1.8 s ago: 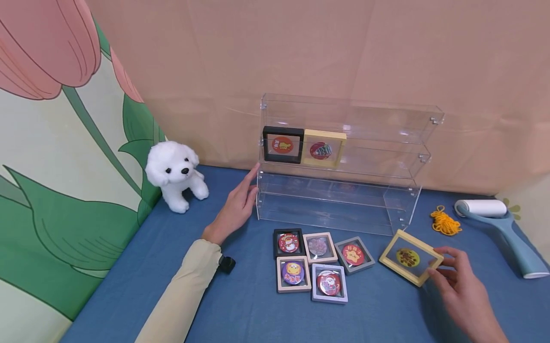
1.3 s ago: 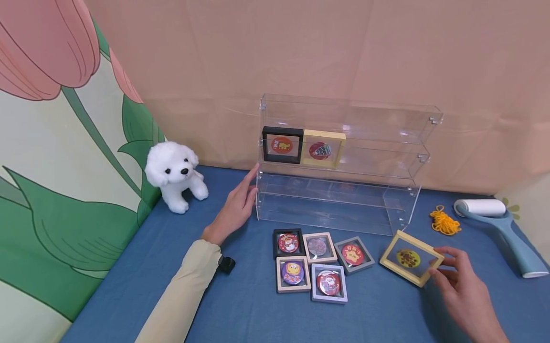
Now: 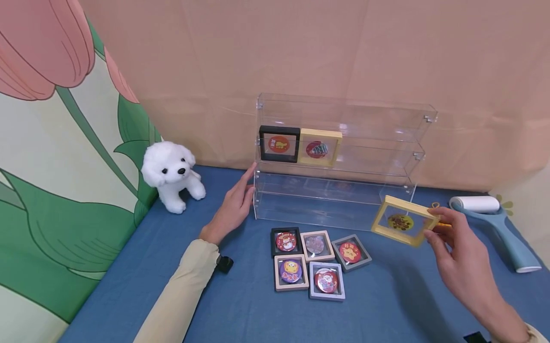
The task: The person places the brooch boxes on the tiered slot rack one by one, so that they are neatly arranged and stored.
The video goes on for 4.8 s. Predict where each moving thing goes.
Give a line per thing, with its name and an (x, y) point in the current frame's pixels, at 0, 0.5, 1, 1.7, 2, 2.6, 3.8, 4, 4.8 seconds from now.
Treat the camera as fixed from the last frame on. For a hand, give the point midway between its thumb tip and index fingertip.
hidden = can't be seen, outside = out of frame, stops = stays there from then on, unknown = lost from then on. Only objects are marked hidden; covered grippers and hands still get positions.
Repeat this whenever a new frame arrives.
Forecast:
yellow frame box with yellow-green brooch: (402, 222) (396, 207) (388, 186) (378, 157) (375, 143) (371, 127) (358, 153) stops
right hand: (425, 222) (418, 205) (411, 182) (400, 150) (398, 136) (394, 117) (374, 143) (375, 143) (388, 158)

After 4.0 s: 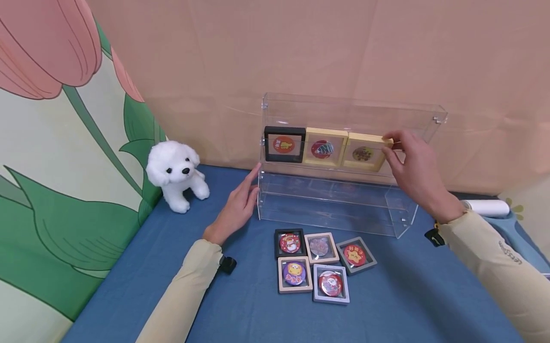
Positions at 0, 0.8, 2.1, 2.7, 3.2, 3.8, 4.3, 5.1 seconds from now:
gray frame box with red star brooch: (356, 254) (356, 254) (356, 254) (356, 254) (356, 254) (356, 255) (358, 257) (366, 263)
right hand: (381, 143) (395, 158) (401, 245) (396, 264) (382, 262) (363, 252) (363, 254) (374, 262)

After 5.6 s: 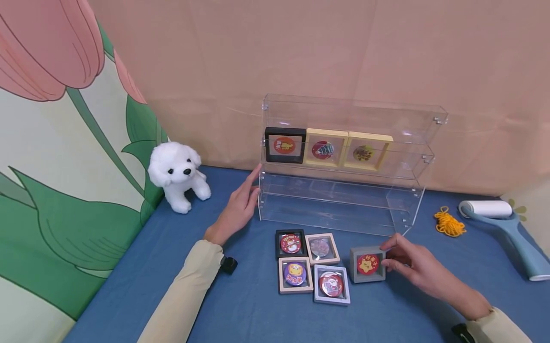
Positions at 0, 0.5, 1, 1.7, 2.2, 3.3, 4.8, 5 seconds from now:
gray frame box with red star brooch: (368, 264) (367, 249) (355, 233) (327, 211) (309, 193) (283, 160) (277, 180) (278, 181)
right hand: (378, 258) (380, 249) (368, 233) (338, 209) (320, 191) (291, 162) (292, 175) (300, 183)

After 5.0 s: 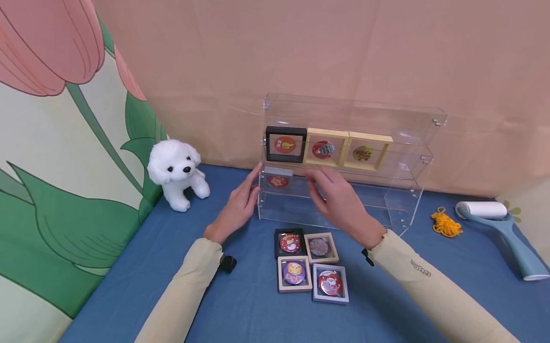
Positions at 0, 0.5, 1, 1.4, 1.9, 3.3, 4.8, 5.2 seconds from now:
lavender frame box with red brooch: (330, 283) (330, 283) (330, 283) (330, 283) (330, 283) (331, 283) (338, 291) (335, 286)
right hand: (301, 182) (321, 208) (339, 234) (351, 254) (369, 281) (336, 285) (345, 286) (344, 281)

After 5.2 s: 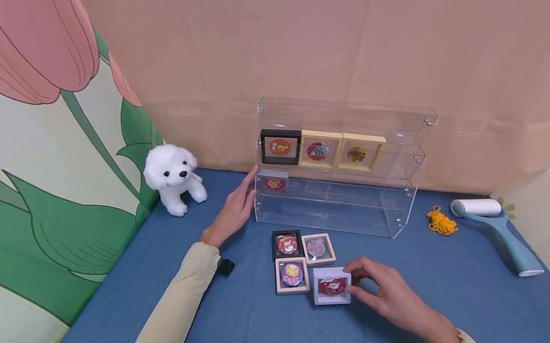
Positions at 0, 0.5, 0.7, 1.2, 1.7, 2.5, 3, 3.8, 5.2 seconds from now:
lavender frame box with red brooch: (332, 286) (327, 248) (325, 230) (315, 203) (311, 182) (306, 165) (303, 182) stops
right hand: (340, 281) (338, 248) (336, 231) (325, 203) (320, 181) (314, 165) (309, 179) (319, 180) (359, 254)

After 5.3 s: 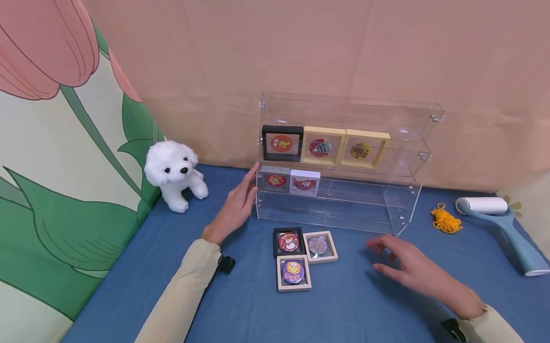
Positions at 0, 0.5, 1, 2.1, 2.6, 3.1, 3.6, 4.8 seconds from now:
pale pink frame box with mauve brooch: (320, 246) (320, 246) (320, 246) (326, 250) (330, 252) (334, 246) (337, 232) (343, 176)
right hand: (365, 256) (365, 262) (342, 252) (332, 252) (338, 251) (343, 244) (347, 231) (356, 176)

